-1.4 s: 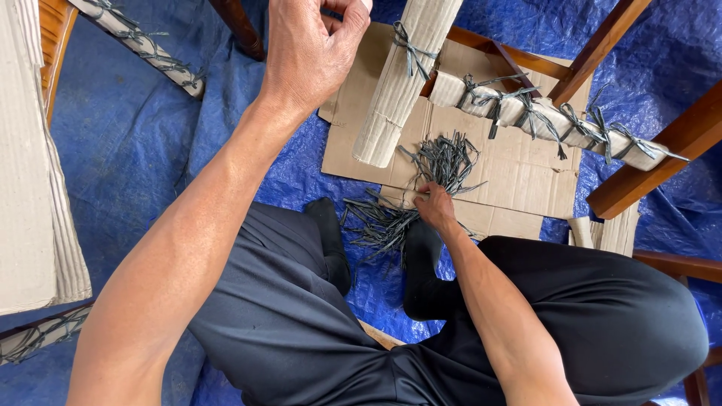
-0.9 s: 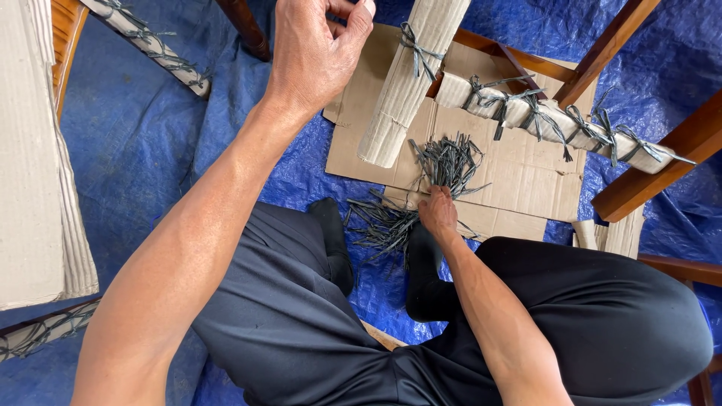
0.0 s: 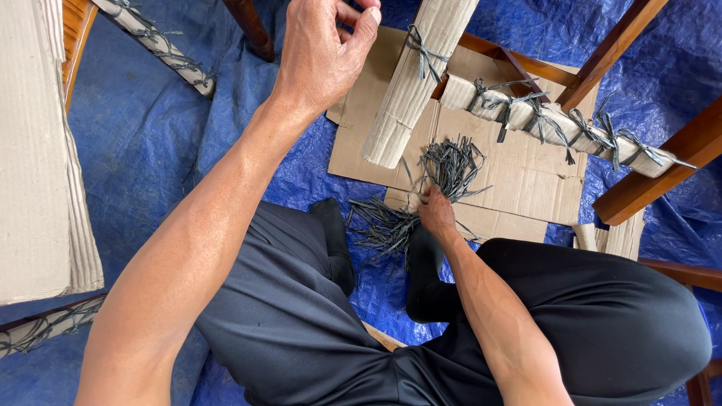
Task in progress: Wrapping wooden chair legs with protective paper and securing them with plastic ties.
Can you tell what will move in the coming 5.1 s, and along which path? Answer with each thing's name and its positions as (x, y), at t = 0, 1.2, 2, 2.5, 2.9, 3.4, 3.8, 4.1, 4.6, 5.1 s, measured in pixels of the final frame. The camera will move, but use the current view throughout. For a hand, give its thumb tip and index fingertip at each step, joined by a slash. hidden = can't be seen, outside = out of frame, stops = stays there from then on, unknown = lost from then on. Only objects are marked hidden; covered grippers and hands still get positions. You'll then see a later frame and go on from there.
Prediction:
gray plastic tie strip: (415, 187) (427, 116) (395, 73) (390, 88) (406, 109) (391, 125) (398, 104) (394, 95) (409, 115) (417, 135)
left hand: (376, 10)/(373, 10) (387, 86)/(385, 88) (389, 50)/(395, 63) (384, 72)/(376, 84) (394, 104)/(384, 98) (407, 135)/(401, 120) (395, 107)/(404, 100) (392, 98)/(395, 95) (407, 134)/(395, 124) (436, 149)/(429, 135)
right hand: (417, 205)/(428, 193) (424, 107)/(417, 116) (440, 118)/(433, 123) (445, 114)/(455, 133) (423, 126)/(429, 130) (404, 124)/(404, 124) (474, 58)/(450, 64) (404, 110)/(407, 105) (412, 98)/(417, 101) (405, 126)/(404, 103)

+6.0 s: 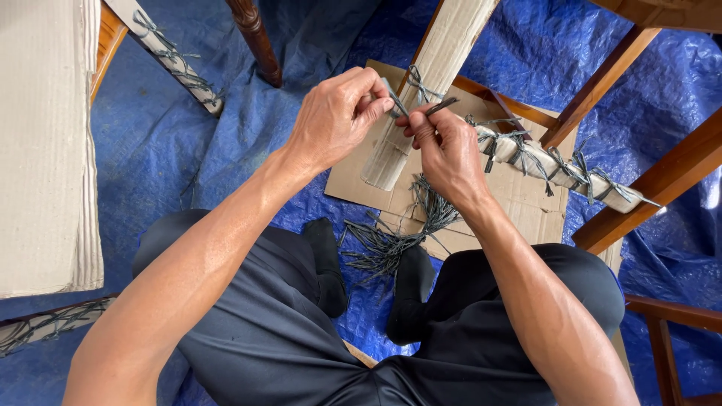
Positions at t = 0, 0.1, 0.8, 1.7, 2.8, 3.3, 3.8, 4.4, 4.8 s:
gray plastic tie strip: (407, 116) (404, 113) (395, 136) (388, 121) (391, 123) (396, 120) (396, 135) (406, 113) (405, 118)
left hand: (394, 102)/(380, 104) (390, 108)/(394, 103) (391, 114)/(385, 118) (378, 107)/(377, 117) (370, 114)/(368, 122) (394, 110)/(395, 106) (390, 127)/(390, 120) (396, 111)/(404, 99) (396, 114)/(400, 105)
right hand: (414, 111)/(406, 121) (408, 118)/(400, 125) (400, 139)/(388, 128) (400, 134)/(404, 130) (407, 115)/(412, 116) (395, 122)/(400, 119) (399, 133)/(400, 125) (405, 119)/(414, 114) (405, 118)/(414, 115)

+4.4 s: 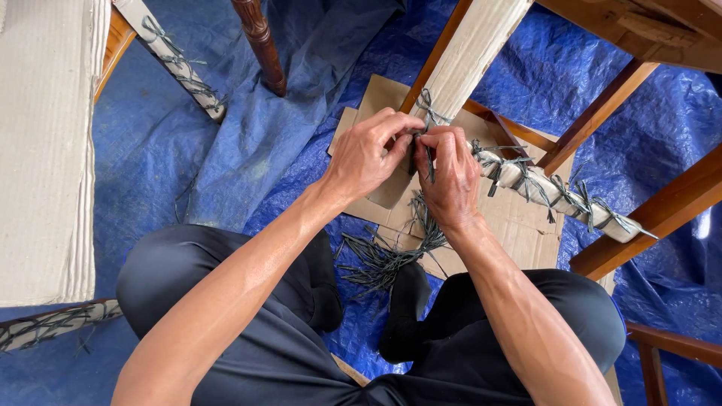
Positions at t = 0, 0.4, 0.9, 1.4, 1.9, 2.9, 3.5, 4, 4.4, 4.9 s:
bundle of gray plastic ties: (417, 250) (417, 250) (417, 250) (417, 250) (417, 250) (417, 250) (455, 238) (444, 247) (446, 248) (450, 242)
gray plastic tie strip: (416, 138) (415, 142) (415, 143) (414, 148) (439, 143) stops
left hand: (411, 138)/(419, 127) (409, 140)/(414, 131) (407, 133)/(401, 133) (392, 133)/(390, 123) (341, 221)/(331, 209) (373, 247)/(374, 237) (423, 242)/(425, 228) (414, 272)/(412, 270) (420, 285)/(421, 280) (406, 261)/(406, 247)
right hand: (418, 145)/(428, 142) (418, 145)/(428, 143) (420, 153)/(431, 151) (426, 169)/(431, 164) (445, 223)/(444, 228) (430, 278)/(426, 277) (413, 261)/(410, 260) (426, 254)/(415, 258) (424, 256)/(422, 263) (451, 255)/(437, 261)

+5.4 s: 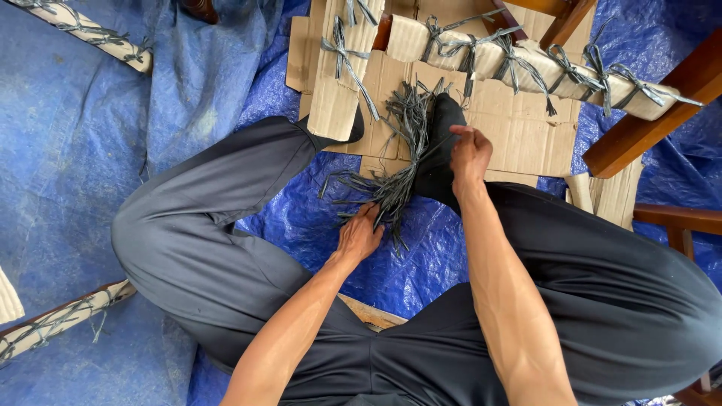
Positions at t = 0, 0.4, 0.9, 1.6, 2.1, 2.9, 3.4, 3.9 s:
bundle of gray plastic ties: (407, 174) (408, 164) (413, 170) (379, 193) stops
gray plastic tie strip: (435, 149) (436, 138) (455, 130) (471, 159) (350, 178) (379, 104) (301, 61) (300, 72)
left hand: (381, 226)/(377, 203) (386, 210)/(372, 189) (382, 212)/(370, 197) (373, 223)/(350, 193) (350, 182)/(362, 202) (309, 74)/(340, 87) (318, 67)/(333, 62) (317, 77)/(322, 68)
right hand: (468, 126)/(451, 131) (461, 124)/(445, 129) (491, 108)/(473, 114) (487, 209)/(474, 187) (380, 202)/(364, 193) (385, 98)/(377, 93) (368, 91)/(363, 80) (370, 99)/(376, 99)

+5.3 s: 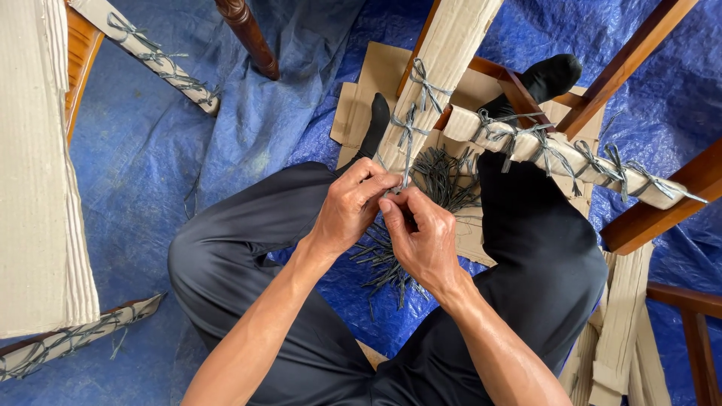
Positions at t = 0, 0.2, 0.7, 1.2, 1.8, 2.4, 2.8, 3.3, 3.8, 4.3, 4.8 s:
gray plastic tie strip: (397, 189) (405, 174) (380, 179) (379, 170) (392, 186) (405, 175) (399, 157) (396, 157) (384, 168) (395, 157) (398, 160)
left hand: (387, 192)/(400, 178) (388, 173)/(387, 162) (381, 159)/(380, 152) (397, 203)/(396, 197) (377, 166)/(389, 158) (390, 154)/(393, 157) (357, 133)/(364, 134) (349, 127)/(359, 129) (387, 182)/(381, 179) (390, 164)/(381, 150) (379, 166)/(387, 154)
right hand: (383, 201)/(390, 205) (452, 177)/(442, 182) (392, 169)/(393, 153) (392, 164)/(392, 150) (397, 176)/(387, 160) (397, 170)/(405, 162) (412, 173)/(419, 173) (414, 172)/(422, 174) (386, 158)/(394, 151) (392, 162)/(388, 153) (389, 166)/(392, 166)

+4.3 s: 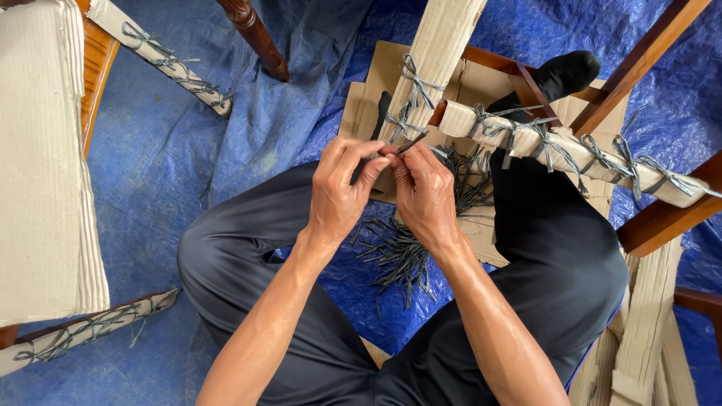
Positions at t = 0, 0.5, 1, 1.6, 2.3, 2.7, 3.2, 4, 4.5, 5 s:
bundle of gray plastic ties: (406, 242) (406, 242) (406, 242) (406, 242) (406, 242) (406, 242) (406, 242) (517, 263) (493, 250) (572, 333)
left hand: (388, 159)/(378, 145) (378, 161)/(385, 149) (384, 157)/(378, 151) (382, 151)/(386, 142) (372, 130)/(367, 128) (350, 202)/(347, 197) (408, 278)/(406, 272) (414, 298)/(413, 286) (427, 298)/(429, 293) (441, 256)/(435, 248)
right hand: (390, 157)/(387, 148) (388, 161)/(391, 161) (389, 156)/(397, 148) (390, 153)/(402, 152) (399, 156)/(412, 158) (434, 219)/(433, 221) (414, 271)/(411, 270) (443, 234)/(447, 222) (434, 218)/(445, 219) (466, 246)/(474, 245)

